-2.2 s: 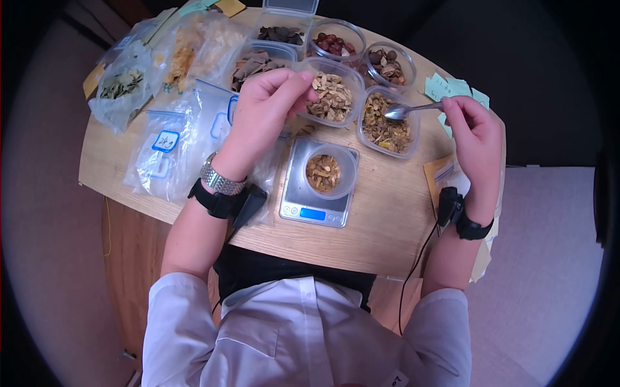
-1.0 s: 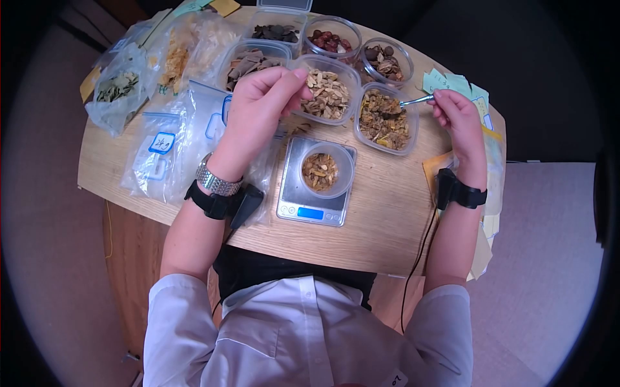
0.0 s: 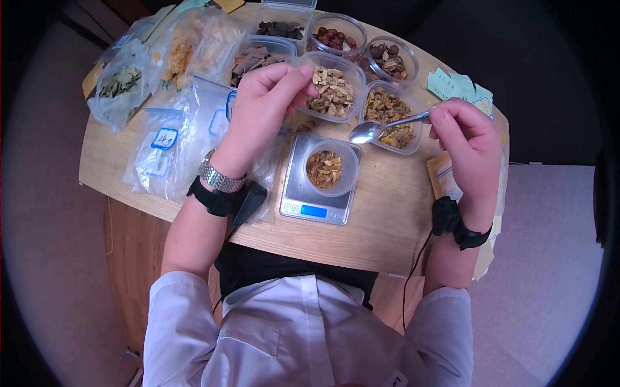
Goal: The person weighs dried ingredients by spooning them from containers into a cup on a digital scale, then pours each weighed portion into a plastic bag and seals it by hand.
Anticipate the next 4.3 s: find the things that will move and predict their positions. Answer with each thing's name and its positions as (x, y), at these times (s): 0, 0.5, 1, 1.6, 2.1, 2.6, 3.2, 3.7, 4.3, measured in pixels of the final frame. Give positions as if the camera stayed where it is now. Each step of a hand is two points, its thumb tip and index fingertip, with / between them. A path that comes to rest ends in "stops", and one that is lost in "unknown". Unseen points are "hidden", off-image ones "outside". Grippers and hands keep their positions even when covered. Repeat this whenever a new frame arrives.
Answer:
metal spoon: (385, 126) (425, 111) (407, 111) (416, 100) (373, 133) (364, 138) (420, 100) (407, 111) (411, 104)
right hand: (431, 114)/(426, 116) (454, 98)/(453, 105) (426, 96)/(421, 104) (446, 89)/(436, 98) (409, 115)/(402, 118) (408, 129)/(405, 126) (453, 95)/(451, 98) (430, 96)/(425, 105) (439, 93)/(430, 101)

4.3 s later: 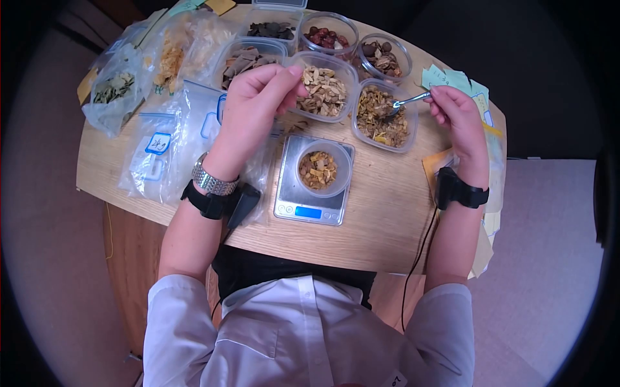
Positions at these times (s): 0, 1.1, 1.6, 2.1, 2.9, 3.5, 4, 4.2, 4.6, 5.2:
metal spoon: (405, 102) (412, 105) (399, 108) (408, 103) (374, 130) (410, 101) (403, 99) (407, 100) (397, 108) (405, 109)
left hand: (298, 71)/(303, 95) (298, 70)/(304, 94) (298, 71)/(304, 95) (298, 71)/(304, 95) (298, 71)/(305, 94) (298, 72)/(305, 94) (298, 70)/(304, 94) (298, 70)/(304, 94) (291, 69)/(304, 92) (96, 134)/(107, 131)
right hand: (433, 89)/(424, 98) (439, 92)/(438, 99) (422, 93)/(418, 101) (435, 88)/(428, 100) (414, 115)/(408, 114) (439, 90)/(438, 98) (433, 89)/(430, 93) (435, 90)/(433, 95) (429, 100)/(432, 107) (466, 110)/(464, 103)

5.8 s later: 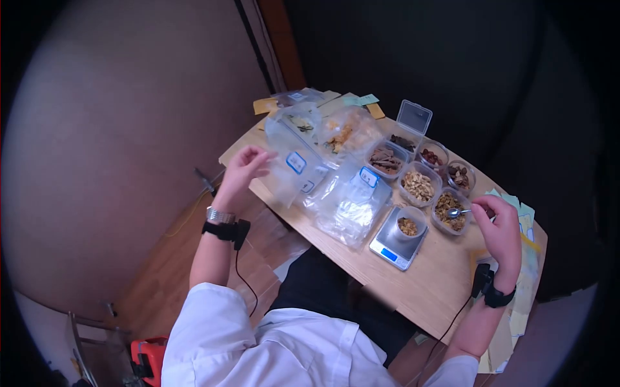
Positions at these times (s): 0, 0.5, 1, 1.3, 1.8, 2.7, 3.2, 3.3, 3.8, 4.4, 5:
small clear plastic cup: (410, 224) (410, 224) (410, 224) (410, 224) (410, 224) (410, 224) (409, 224) (410, 222) (399, 246) (391, 254) (382, 248)
clear zip bag labeled 24 g: (294, 163) (307, 299) (326, 298) (331, 288) (316, 288) (341, 295) (350, 276) (354, 273) (368, 274) (364, 271) (361, 267)
left hand: (267, 155)/(267, 155) (278, 287)/(280, 281) (310, 271)/(314, 265) (311, 300)/(311, 301) (310, 300)/(312, 307) (334, 276)/(343, 272) (353, 236)/(352, 235) (358, 232)/(356, 230) (381, 225)/(379, 225) (383, 226)/(385, 231) (372, 221)/(374, 225)
right hand: (475, 208)/(476, 206) (344, 296)/(343, 280) (354, 311)/(352, 309) (323, 312)/(328, 312) (313, 307)/(313, 308) (361, 292)/(359, 298) (398, 239)/(425, 212) (397, 237)/(421, 213) (400, 266)/(406, 224) (401, 270)/(378, 233) (393, 263)/(365, 235)

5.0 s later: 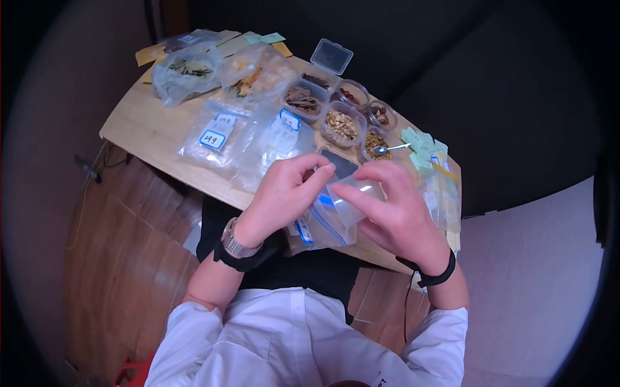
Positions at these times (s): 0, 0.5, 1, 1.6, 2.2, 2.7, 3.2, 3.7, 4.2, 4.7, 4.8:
small clear plastic cup: (356, 201) (361, 187) (349, 169) stops
clear zip bag labeled 24 g: (318, 224) (303, 245) (298, 250) (310, 237) (325, 255) stops
left hand: (330, 172)/(329, 175) (295, 200)/(296, 204) (280, 209)/(283, 213) (283, 219)/(284, 211) (284, 240)/(280, 237) (293, 239)/(290, 236) (301, 246)/(299, 243) (306, 250)/(305, 245) (311, 254)/(308, 249) stops
right hand: (368, 215)/(342, 192) (355, 211)/(369, 167) (344, 185)/(360, 159) (333, 258)/(338, 250) (364, 255)/(365, 255) (356, 258)/(357, 255) (352, 263)/(354, 261) (348, 265)/(350, 260) (344, 264)/(343, 260) stops

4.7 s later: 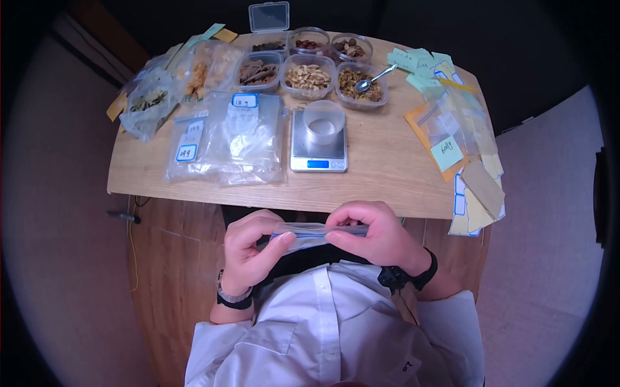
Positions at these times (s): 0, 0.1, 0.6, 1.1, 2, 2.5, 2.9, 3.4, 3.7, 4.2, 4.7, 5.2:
clear zip bag labeled 24 g: (308, 236) (309, 236) (304, 236) (303, 238) (305, 241) (309, 240) (303, 239) (297, 237) (303, 238) (292, 260) (300, 262) (277, 271)
left hand: (290, 236)/(286, 232) (294, 236)/(289, 232) (291, 231)/(288, 228) (296, 234)/(292, 234) (299, 236)/(294, 235) (300, 241)/(296, 237) (284, 239)/(282, 236) (265, 235)/(264, 234) (280, 242)/(278, 240) (285, 259)/(278, 258) (257, 271)/(251, 271) (267, 267)/(262, 256)
right hand: (331, 235)/(331, 231) (331, 235)/(331, 231) (328, 233)/(331, 229) (318, 239)/(320, 234) (314, 241)/(315, 236) (324, 241)/(324, 237) (328, 240)/(328, 236) (335, 239)/(338, 233) (323, 235)/(325, 223) (297, 260)/(300, 253) (343, 251)/(347, 247) (328, 256)/(327, 252)

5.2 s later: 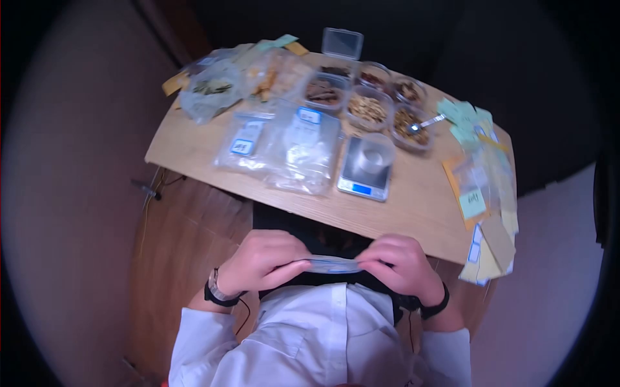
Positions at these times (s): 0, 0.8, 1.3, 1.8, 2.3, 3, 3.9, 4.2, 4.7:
clear zip bag labeled 24 g: (333, 264) (297, 288) (260, 257) (168, 146) (176, 145) (164, 135) (171, 134) stops
left hand: (306, 267)/(303, 256) (276, 285)/(258, 278) (253, 266)/(258, 247) (155, 145)/(165, 138) (190, 157)/(176, 135) (180, 139)/(168, 126) (255, 187)/(258, 185) (335, 218)/(329, 221) (340, 218)/(332, 220)
right hand: (361, 269)/(361, 265) (341, 289)/(344, 287) (294, 237)/(293, 220) (419, 189)/(416, 187) (411, 191)/(410, 188) (412, 192)/(410, 189) (409, 191)/(408, 189) (413, 223)/(413, 220) (402, 296)/(401, 294)

